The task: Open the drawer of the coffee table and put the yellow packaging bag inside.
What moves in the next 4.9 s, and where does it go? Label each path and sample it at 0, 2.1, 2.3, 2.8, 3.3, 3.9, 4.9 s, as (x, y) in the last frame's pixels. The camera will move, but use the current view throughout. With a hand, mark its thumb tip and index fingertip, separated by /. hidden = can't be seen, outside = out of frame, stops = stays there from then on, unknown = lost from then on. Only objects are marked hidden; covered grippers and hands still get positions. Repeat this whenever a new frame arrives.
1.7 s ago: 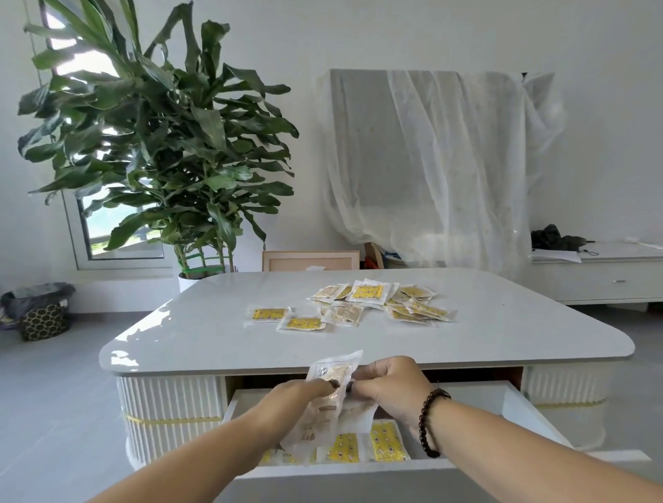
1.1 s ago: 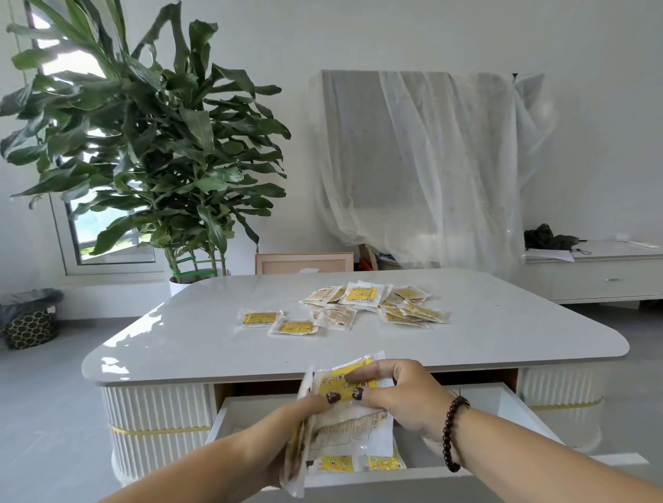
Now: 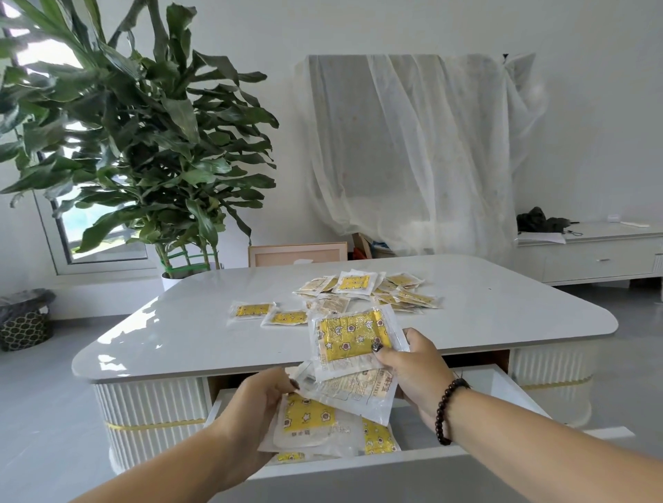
small stack of yellow packets: (354, 347) (339, 368) (340, 372) (345, 378) (344, 372) (334, 368) (355, 376)
small stack of yellow packets: (309, 417) (304, 428) (302, 423) (306, 442) (302, 436) (295, 431) (318, 428)
left hand: (301, 397)/(320, 404) (282, 351)/(314, 381) (278, 356)/(312, 375) (321, 394)/(328, 402) (312, 378)/(323, 396) (305, 367)/(316, 382) (330, 376)/(332, 385)
right hand: (374, 357)/(378, 347) (371, 350)/(369, 365) (371, 356)/(361, 362) (370, 365)/(365, 330) (366, 355)/(369, 334) (373, 377)/(379, 377) (388, 390)/(388, 377)

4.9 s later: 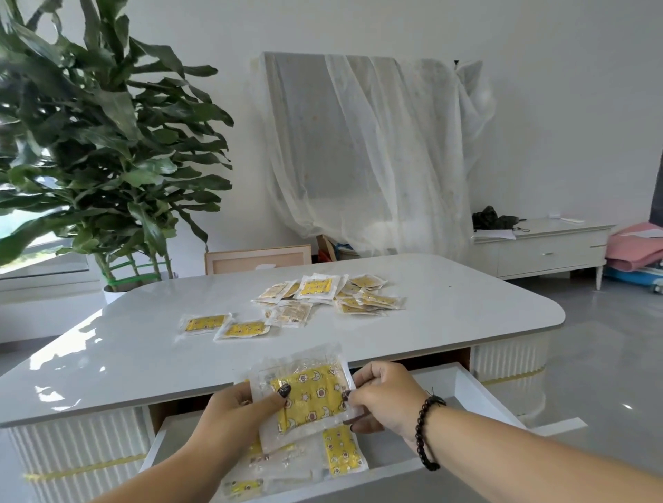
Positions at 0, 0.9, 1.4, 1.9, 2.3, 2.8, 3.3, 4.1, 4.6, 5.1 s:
small stack of yellow packets: (309, 395) (382, 371) (380, 423) (379, 434) (382, 442) stops
small stack of yellow packets: (271, 456) (347, 415) (314, 425) (323, 416) (326, 421) (332, 423) (340, 434) (340, 422) (401, 412) (416, 425)
left hand: (285, 394)/(287, 405) (352, 394)/(353, 396) (303, 423)/(306, 389) (328, 420)/(316, 397) (323, 429)/(293, 392) (337, 433)/(330, 412) (343, 438)/(331, 416) (318, 419)/(310, 409) (325, 418)/(327, 407) (320, 416)/(331, 410)
right hand: (349, 403)/(349, 389) (383, 372)/(389, 359) (374, 403)/(379, 402) (372, 420)/(385, 401) (366, 391)/(376, 392) (348, 404)/(352, 393) (346, 403)/(343, 388) (346, 423)/(347, 404) (393, 406)/(395, 407) (410, 415)/(421, 412)

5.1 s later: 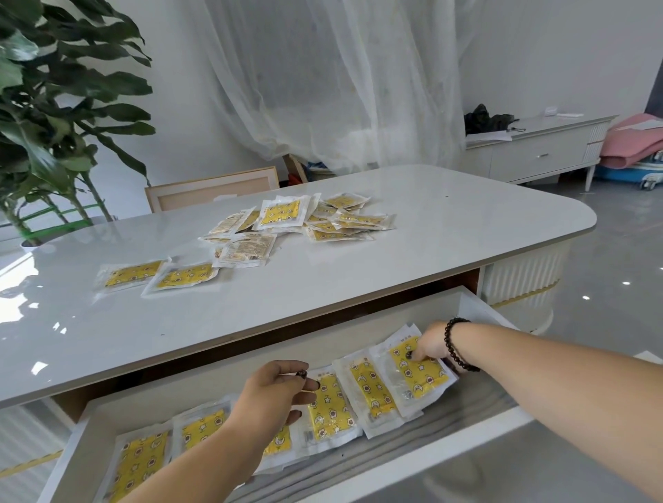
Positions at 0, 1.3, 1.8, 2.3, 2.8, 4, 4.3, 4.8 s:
yellow packet: (185, 276) (185, 276) (185, 276) (195, 272) (181, 275) (139, 328) (128, 372) (135, 355)
small stack of yellow packets: (245, 249) (245, 249) (245, 249) (228, 251) (232, 250) (247, 257) (253, 307) (203, 366)
left hand: (294, 380)/(308, 371) (264, 326)/(283, 315) (182, 296)/(168, 280) (197, 278)/(187, 266) (157, 284)/(164, 269) (86, 328)/(102, 299) (108, 359)/(103, 331) (110, 389)/(73, 327)
right hand: (408, 356)/(421, 350) (346, 314)/(339, 312) (256, 284)/(253, 270) (222, 264)/(225, 235) (235, 260)/(233, 247) (301, 233)/(281, 241) (305, 286)/(288, 299) (191, 392)/(221, 356)

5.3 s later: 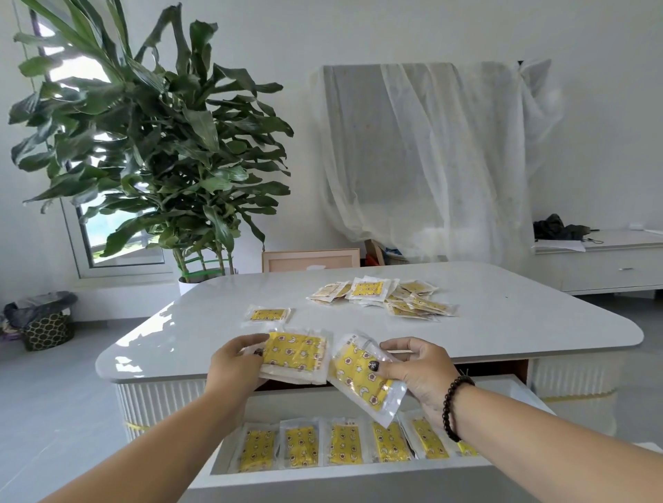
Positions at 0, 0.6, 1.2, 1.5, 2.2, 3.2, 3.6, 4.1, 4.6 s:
yellow packet: (293, 355) (320, 378) (304, 361) (258, 330) (257, 313) (336, 345) (281, 334) (289, 377) (300, 391)
small stack of yellow packets: (366, 378) (355, 412) (333, 404) (337, 346) (330, 335) (366, 410) (370, 384) (353, 385) (364, 401)
yellow packet: (268, 314) (268, 314) (268, 314) (268, 314) (275, 310) (306, 336) (261, 332) (286, 381) (297, 394)
left hand: (254, 364)/(269, 341) (282, 373)/(305, 361) (298, 361)/(286, 354) (254, 329)/(250, 332) (249, 311)/(247, 314) (304, 341)/(319, 341) (257, 332)/(255, 306) (295, 354)/(319, 356) (319, 340)/(312, 364)
right hand: (369, 379)/(374, 355) (341, 368)/(359, 394) (328, 364)/(336, 382) (342, 340)/(352, 321) (338, 331)/(339, 330) (354, 382)/(354, 362) (374, 367)/(380, 358) (366, 376)/(366, 361) (359, 378)/(374, 360)

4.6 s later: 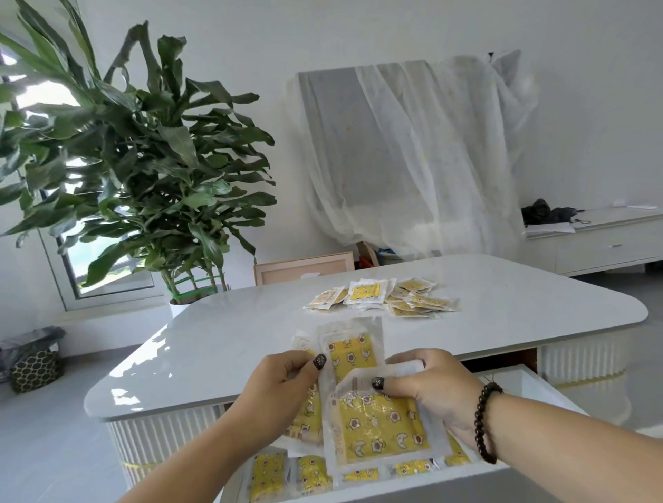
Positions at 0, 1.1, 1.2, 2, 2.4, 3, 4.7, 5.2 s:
yellow packet: (305, 413) (320, 431) (315, 454) (301, 448) (304, 434) (335, 451) (437, 444) (420, 433)
small stack of yellow packets: (375, 415) (377, 438) (376, 428) (352, 406) (350, 387) (372, 380) (506, 429) (511, 440)
yellow packet: (302, 415) (324, 425) (319, 449) (303, 446) (307, 432) (336, 448) (426, 426) (411, 415)
left hand: (320, 353)/(316, 379) (361, 408)/(357, 420) (363, 412)/(357, 415) (341, 401)/(339, 399) (324, 387)/(331, 395) (352, 388)/(353, 413) (424, 418)/(427, 413) (410, 409)/(406, 401)
right hand: (367, 389)/(381, 368) (358, 397)/(380, 377) (359, 392)/(381, 371) (372, 387)/(384, 336) (364, 396)/(366, 362) (374, 362)/(378, 375) (503, 405)/(502, 409) (456, 375)/(457, 384)

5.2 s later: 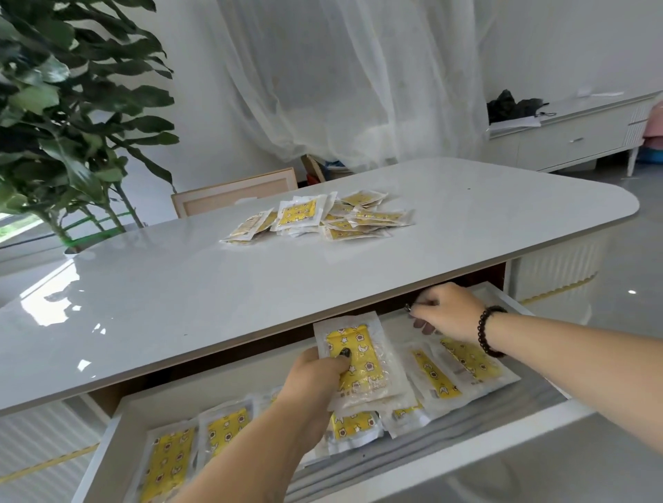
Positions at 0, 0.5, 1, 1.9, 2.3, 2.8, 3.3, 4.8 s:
yellow packet: (368, 373) (374, 370) (477, 339) (500, 357) (499, 354) (499, 354) (499, 354) hidden
yellow packet: (355, 359) (363, 359) (468, 333) (498, 355) (499, 352) (499, 352) (499, 352) hidden
pile of yellow packets: (318, 217) (318, 217) (318, 217) (318, 217) (318, 217) (318, 217) (326, 216) (265, 270)
left hand: (347, 362)/(342, 352) (363, 361)/(364, 352) (361, 360)/(364, 358) (359, 361)/(364, 356) (354, 355)/(371, 343) (297, 268)/(313, 259) (277, 204)/(252, 201) (236, 258)/(228, 228)
right hand: (408, 307)/(410, 318) (372, 358)/(380, 343) (475, 331)/(485, 314) (466, 360)/(472, 341) (438, 334)/(445, 325) (357, 240)/(351, 249) (346, 192)/(358, 183) (259, 249)/(276, 253)

